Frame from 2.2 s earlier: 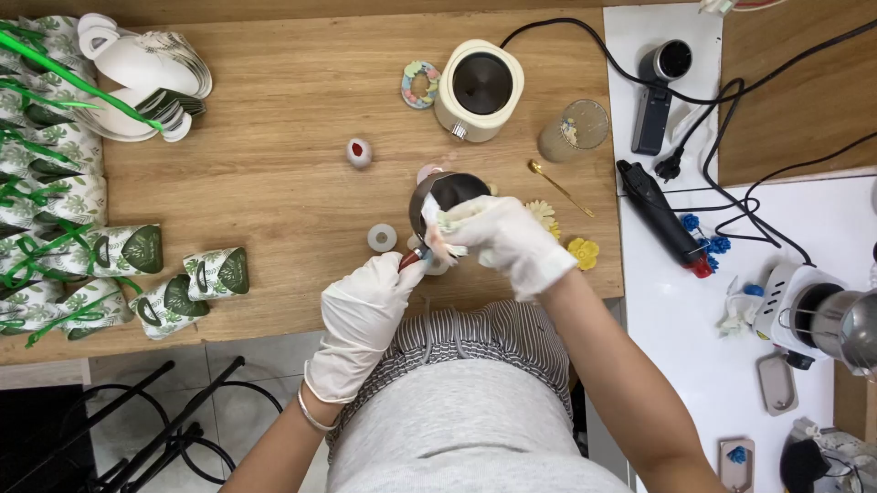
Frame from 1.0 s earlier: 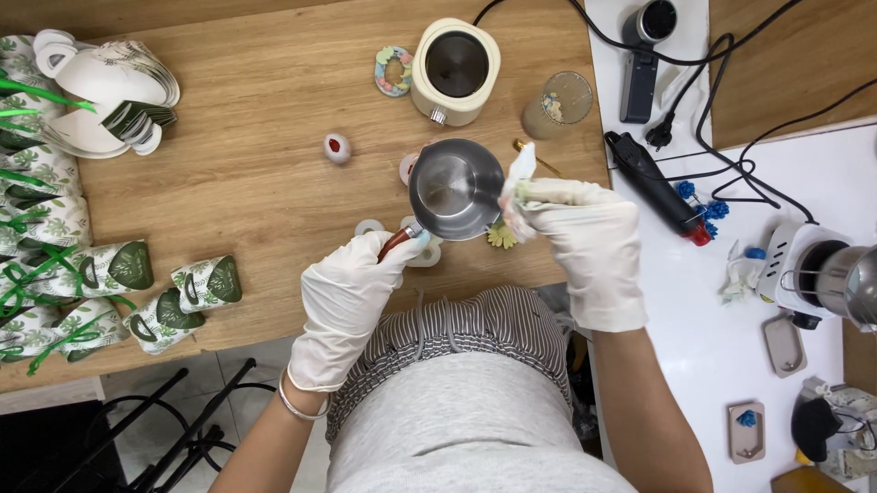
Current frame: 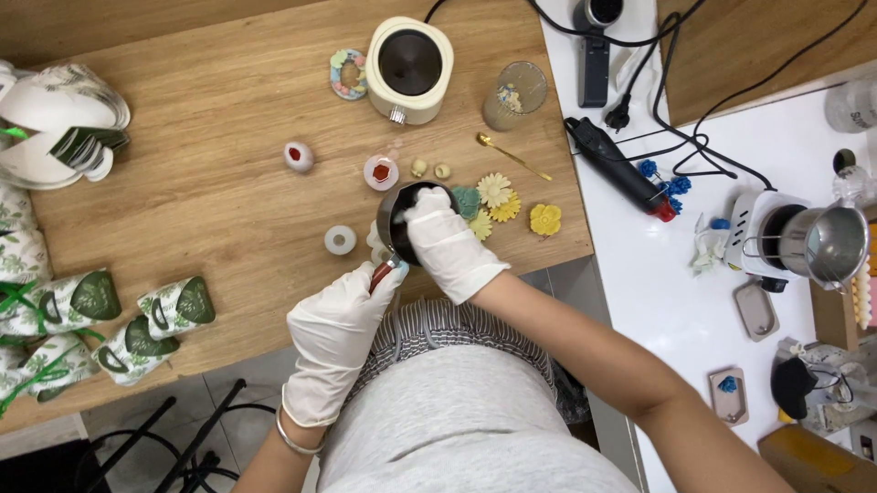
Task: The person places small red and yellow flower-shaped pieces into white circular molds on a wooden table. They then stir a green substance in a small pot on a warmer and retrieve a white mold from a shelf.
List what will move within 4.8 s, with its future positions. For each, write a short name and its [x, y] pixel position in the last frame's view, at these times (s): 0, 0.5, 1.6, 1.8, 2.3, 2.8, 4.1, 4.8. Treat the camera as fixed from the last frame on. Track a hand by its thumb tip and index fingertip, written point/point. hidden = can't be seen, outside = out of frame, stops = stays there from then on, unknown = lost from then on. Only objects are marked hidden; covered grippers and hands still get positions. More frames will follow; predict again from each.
small steel pot with wooden handle: [411, 219] [418, 214] [416, 41] [414, 48] stops
crumpled stained white tissue: [415, 208] [402, 222] [590, 192] stops
green wax flower: [465, 201] [465, 201] [456, 198] [472, 147] [410, 60] stops
left hand: [399, 272]/[373, 283] [395, 261]/[372, 256] [415, 92]/[404, 104] [377, 102]/[365, 88] [267, 228]/[299, 231] [295, 265]/[317, 272] [330, 282]/[305, 261] [355, 270]/[326, 222]
right hand: [413, 224]/[408, 217] [414, 252]/[396, 239] [448, 203]/[460, 165] [436, 142]/[466, 99] [450, 31]/[458, 21] [392, 109]/[394, 115] [556, 226]/[541, 222] [548, 277]/[532, 276]

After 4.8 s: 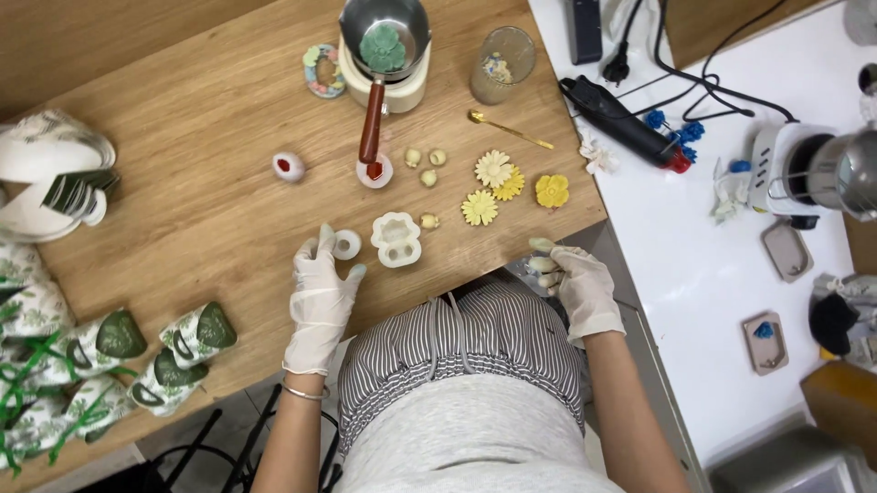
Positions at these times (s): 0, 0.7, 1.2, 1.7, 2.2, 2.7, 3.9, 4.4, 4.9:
yellow wax rose: [551, 190] [551, 190] [551, 190] [577, 136] [549, 164] [573, 161] [573, 161] [573, 161] [552, 171]
left hand: [362, 271]/[324, 228] [371, 263]/[342, 211] [372, 284]/[304, 254] [414, 342]/[351, 342] [427, 271]/[353, 235] [381, 196]/[330, 146] [354, 243]/[348, 201] [362, 238]/[341, 221] [429, 247]/[383, 185]
right hand: [559, 246]/[542, 248] [589, 297]/[571, 291] [530, 192]/[571, 130] [562, 144]/[583, 116] [539, 177]/[557, 133] [513, 207]/[524, 181] [553, 152]/[555, 140] [620, 161]/[628, 158] [536, 170]/[564, 137]

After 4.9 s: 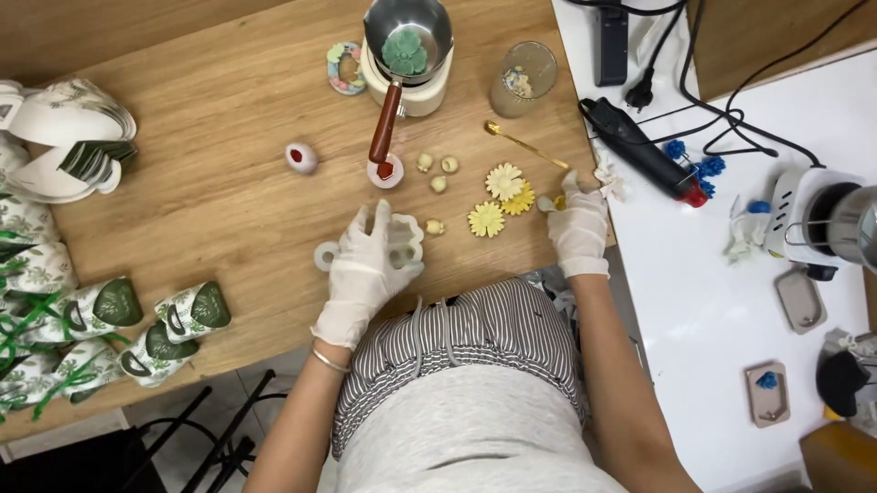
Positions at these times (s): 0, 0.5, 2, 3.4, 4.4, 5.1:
yellow wax rose: [559, 203] hidden [552, 221] stops
white multi-cavity silicone mold: [404, 241] [393, 256] [379, 270] stops
left hand: [419, 269]/[380, 202] [414, 275]/[373, 222] [409, 177]/[392, 167] [395, 216]/[348, 175] [372, 219]/[331, 184] [370, 215]/[353, 202]
right hand: [541, 201]/[574, 171] [525, 184]/[533, 152] [596, 242]/[589, 222] [734, 233]/[745, 236] [405, 142]/[406, 143] [409, 141]/[409, 149]

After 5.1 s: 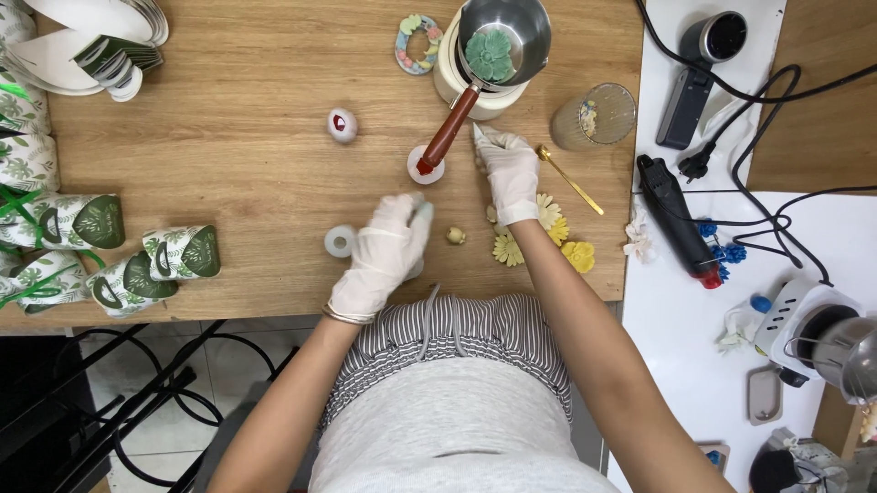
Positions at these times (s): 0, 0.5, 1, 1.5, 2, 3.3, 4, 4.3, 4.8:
small white scraper piece: [477, 131] [467, 130] [475, 132] [503, 121] [539, 108] [539, 108] [515, 120] [508, 124] [466, 134]
left hand: [425, 205]/[410, 185] [503, 228]/[501, 226] [493, 196]/[480, 175] [521, 204]/[509, 196] [580, 255]/[577, 250] [566, 323]/[565, 315] [451, 156]/[417, 101] [413, 104]/[387, 60] [298, 187]/[275, 164]
right hand: [474, 133]/[470, 141] [460, 132]/[467, 144] [485, 137]/[475, 138] [544, 138]/[518, 149] [553, 168]/[537, 138] [533, 185]/[530, 154] [525, 118]/[526, 110] [511, 135]/[517, 125] [466, 139]/[471, 136]

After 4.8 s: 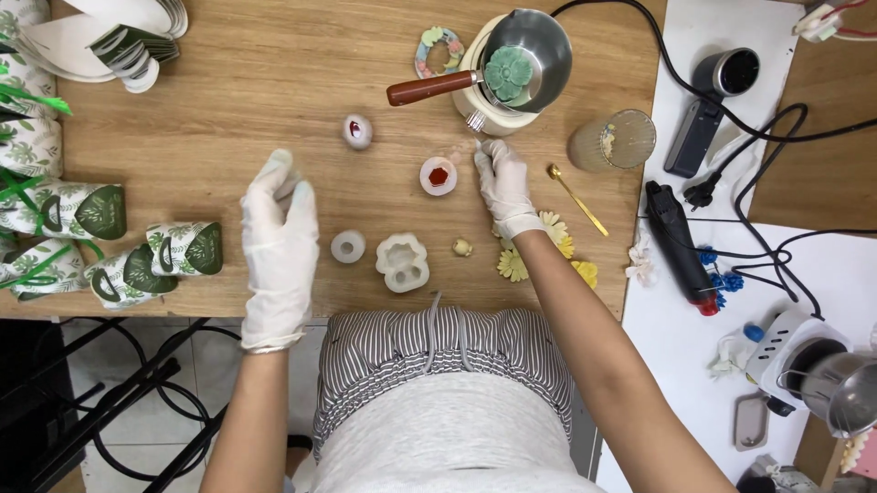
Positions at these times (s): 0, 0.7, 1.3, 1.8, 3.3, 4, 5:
round mold with red wax: [438, 175] [438, 175] [438, 175] [438, 175] [438, 175] [439, 180] [429, 207]
small white scraper piece: [478, 145] [463, 139] [454, 148] [451, 151] [478, 155] [473, 165] [461, 149]
left hand: [308, 187]/[287, 161] [299, 238]/[293, 224] [301, 247]/[298, 233] [323, 246]/[319, 232] [447, 210]/[407, 141] [447, 190]/[429, 143] [418, 157]/[414, 144]
right hand: [478, 150]/[483, 148] [466, 148]/[467, 152] [456, 158]/[455, 154] [454, 165]/[451, 159] [479, 165]/[481, 165] [477, 173]/[476, 176] [468, 155]/[470, 154]

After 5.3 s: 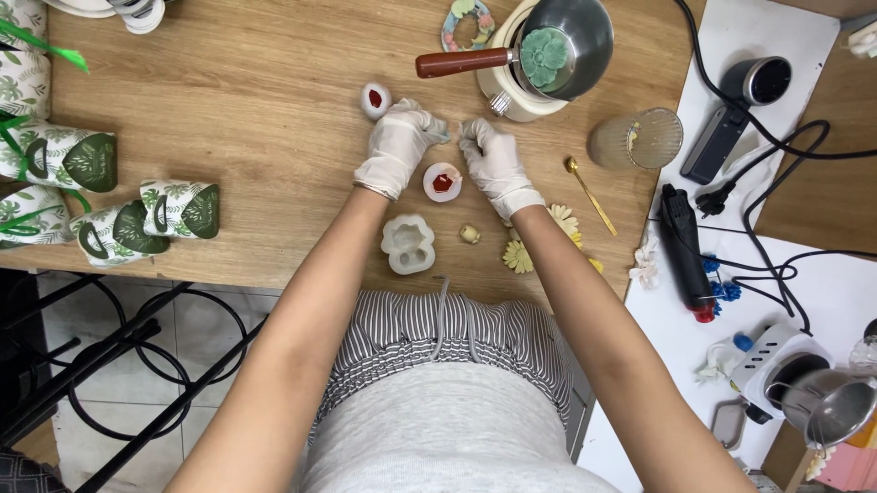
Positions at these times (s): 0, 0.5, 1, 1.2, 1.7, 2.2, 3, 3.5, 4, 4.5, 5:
small white scraper piece: [462, 133] [460, 142] [457, 152] [456, 156] [461, 192] [466, 194] [474, 196] [483, 144] [454, 158] hidden hidden
left hand: [445, 140]/[441, 130] [442, 142]/[433, 132] [438, 148]/[436, 135] [449, 159]/[448, 148] [441, 193]/[452, 188] [428, 210]/[425, 189] [426, 208]/[416, 175] [411, 162]/[407, 152] [422, 163]/[409, 156] [434, 163]/[415, 152] [438, 162]/[429, 149]
right hand: [466, 143]/[466, 138] [451, 140]/[445, 130] [451, 151]/[449, 142] [463, 168]/[464, 164] [457, 204]/[465, 199] [454, 201]/[456, 205] [469, 217]/[476, 215] [485, 152]/[488, 151] [452, 159]/[454, 160] [440, 165]/[443, 163] [448, 165]/[443, 155]

